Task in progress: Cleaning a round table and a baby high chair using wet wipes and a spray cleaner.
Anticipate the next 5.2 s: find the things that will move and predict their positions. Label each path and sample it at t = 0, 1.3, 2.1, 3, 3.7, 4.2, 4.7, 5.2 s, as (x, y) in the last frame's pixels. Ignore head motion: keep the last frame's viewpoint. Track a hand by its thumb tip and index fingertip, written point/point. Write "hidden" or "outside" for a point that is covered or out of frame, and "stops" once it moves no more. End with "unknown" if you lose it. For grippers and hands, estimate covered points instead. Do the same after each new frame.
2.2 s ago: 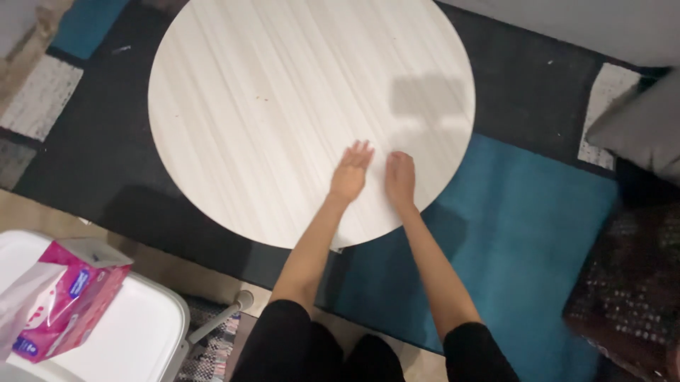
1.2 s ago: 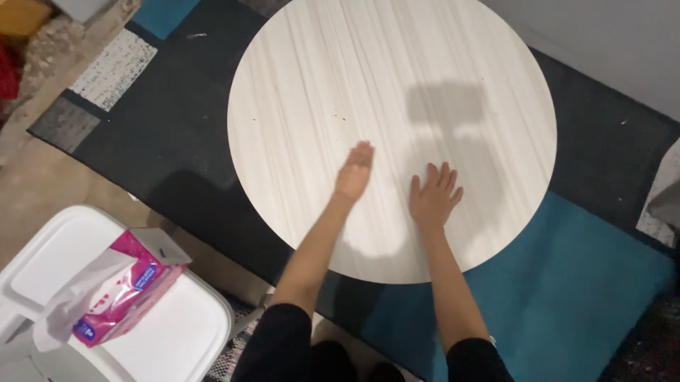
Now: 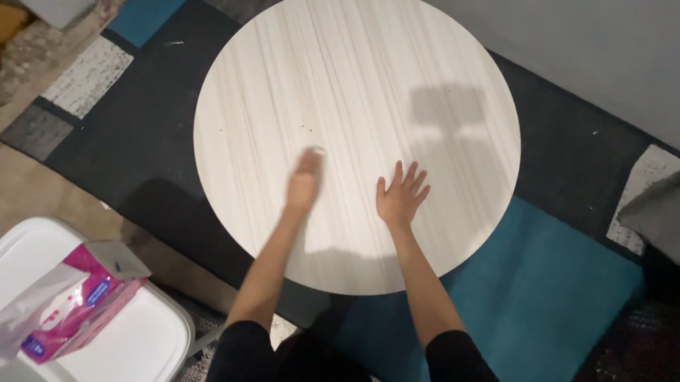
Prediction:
small stained white wipe: (317, 152) (276, 127) (218, 146) (284, 128) (245, 121) (261, 127) (237, 135) (297, 167)
left hand: (312, 173)/(316, 155) (277, 143)/(276, 126) (220, 159)/(221, 145) (275, 141)/(279, 126) (243, 137)/(241, 122) (259, 142)/(262, 131) (231, 132)/(231, 126) (277, 173)/(272, 170)
right hand: (381, 180)/(403, 162) (396, 168)/(417, 156) (363, 166)/(372, 156) (323, 160)/(340, 144) (323, 159)/(340, 144) (322, 158)/(339, 141) (323, 158)/(340, 142) (319, 174)/(330, 164)

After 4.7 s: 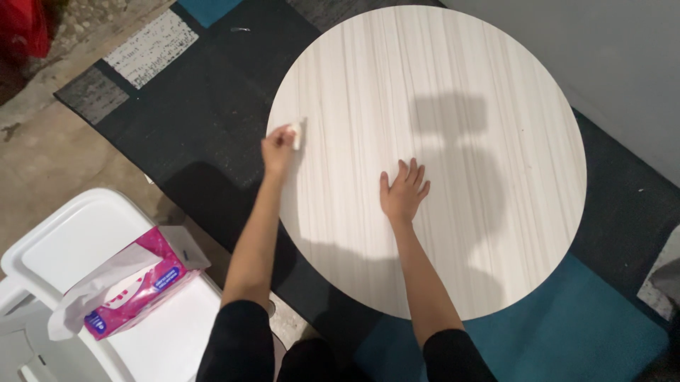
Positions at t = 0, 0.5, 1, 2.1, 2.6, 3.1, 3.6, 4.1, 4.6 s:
small stained white wipe: (295, 135) (343, 187) stops
large white tissue: (96, 286) (96, 286) (96, 286) (124, 214) (285, 184) (282, 199) (288, 135) (298, 134) (319, 140)
left hand: (293, 132)/(292, 125) (335, 182)/(330, 179) (199, 236)/(191, 226) (87, 223)/(79, 212) (248, 177)/(245, 164) (275, 179)/(266, 167) (296, 134)/(261, 115) (311, 132)/(304, 114) (309, 128)/(306, 118)
right hand: (383, 175)/(403, 161) (377, 190)/(388, 182) (207, 245)/(207, 216) (121, 209)/(140, 194) (309, 174)/(313, 155) (279, 185)/(254, 162) (313, 132)/(331, 111) (318, 146)/(314, 125) (338, 138)/(351, 118)

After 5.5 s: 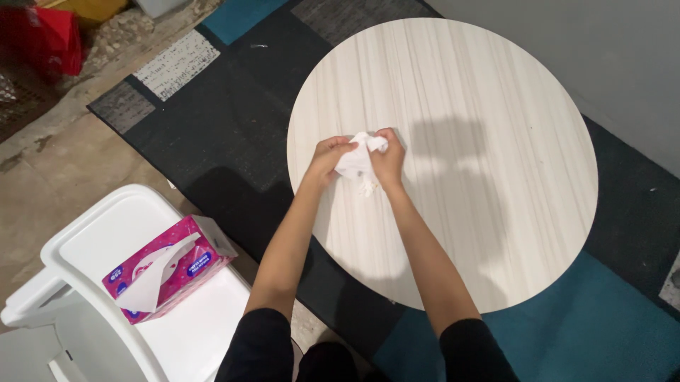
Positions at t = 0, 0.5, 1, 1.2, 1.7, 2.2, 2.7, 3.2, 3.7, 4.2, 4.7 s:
small stained white wipe: (367, 187) (367, 187) (382, 178) (417, 173) (434, 191) (457, 211) (543, 333) outside outside outside hidden
large white tissue: (359, 155) (334, 160) (348, 182) (376, 177) (390, 191) (395, 185) (512, 288) outside outside outside outside
left hand: (356, 145)/(353, 144) (327, 146)/(330, 138) (348, 168)/(350, 163) (376, 177)/(382, 170) (394, 207)/(400, 196) (396, 187)/(397, 181) (521, 293)/(523, 287) outside outside outside outside
right hand: (373, 144)/(376, 136) (369, 175)/(371, 154) (389, 181)/(389, 171) (425, 182)/(427, 174) (439, 198)/(441, 190) (459, 215)/(462, 206) (533, 323)/(539, 314) outside outside outside outside

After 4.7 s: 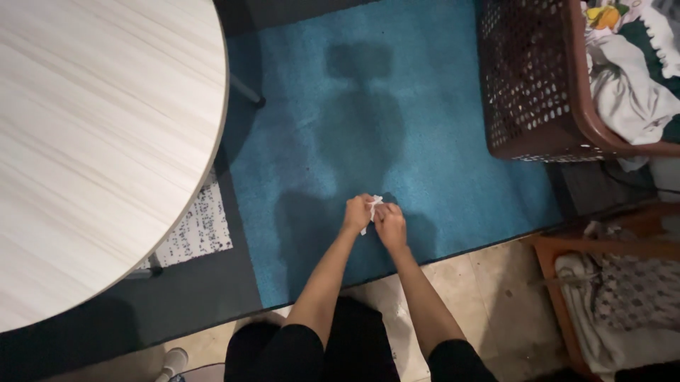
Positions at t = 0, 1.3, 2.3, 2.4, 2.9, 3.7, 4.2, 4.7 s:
large white tissue: (372, 210) (39, 218) outside hidden hidden hidden hidden hidden
left hand: (371, 202)/(374, 197) outside outside outside outside outside outside outside
right hand: (376, 212)/(376, 207) (49, 198)/(59, 187) (7, 179)/outside outside outside outside outside outside

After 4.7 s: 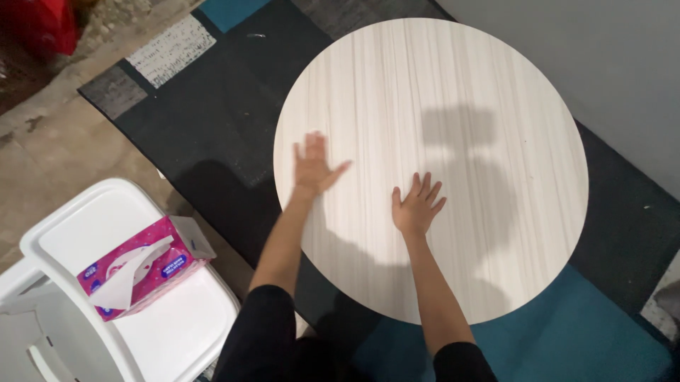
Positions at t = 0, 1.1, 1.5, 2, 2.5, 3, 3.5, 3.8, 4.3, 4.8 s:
large white tissue: hidden hidden (284, 136) (299, 141) (345, 166) (357, 182) (368, 198) (372, 198) (396, 206) (392, 189)
left hand: (352, 162)/(322, 134) (357, 162)/(327, 134) (326, 154)/(292, 133) (334, 163)/(304, 138) (372, 199)/(350, 165) (399, 224)/(377, 187) (389, 232)/(373, 199) (391, 232)/(376, 199) (395, 237)/(402, 213) (397, 224)/(396, 194)
right hand: (396, 191)/(420, 175) (400, 191)/(424, 175) (400, 191)/(424, 176) (401, 192)/(425, 177) (401, 193)/(424, 177) (392, 224)/(408, 198) (392, 243)/(407, 217) (397, 241)/(416, 216) (410, 237)/(419, 216) (416, 234)/(421, 214)

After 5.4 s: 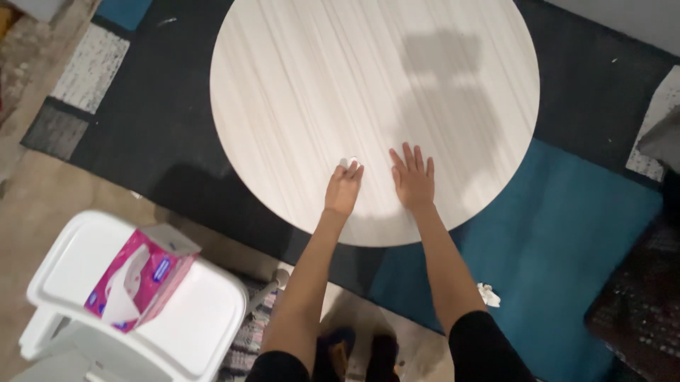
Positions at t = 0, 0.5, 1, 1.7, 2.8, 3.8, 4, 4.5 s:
left hand: (354, 180)/(360, 167) (345, 229)/(355, 212) (319, 165)/(348, 115) unknown
right hand: (393, 168)/(392, 147) (376, 237)/(385, 211) (385, 161)/(410, 90) unknown

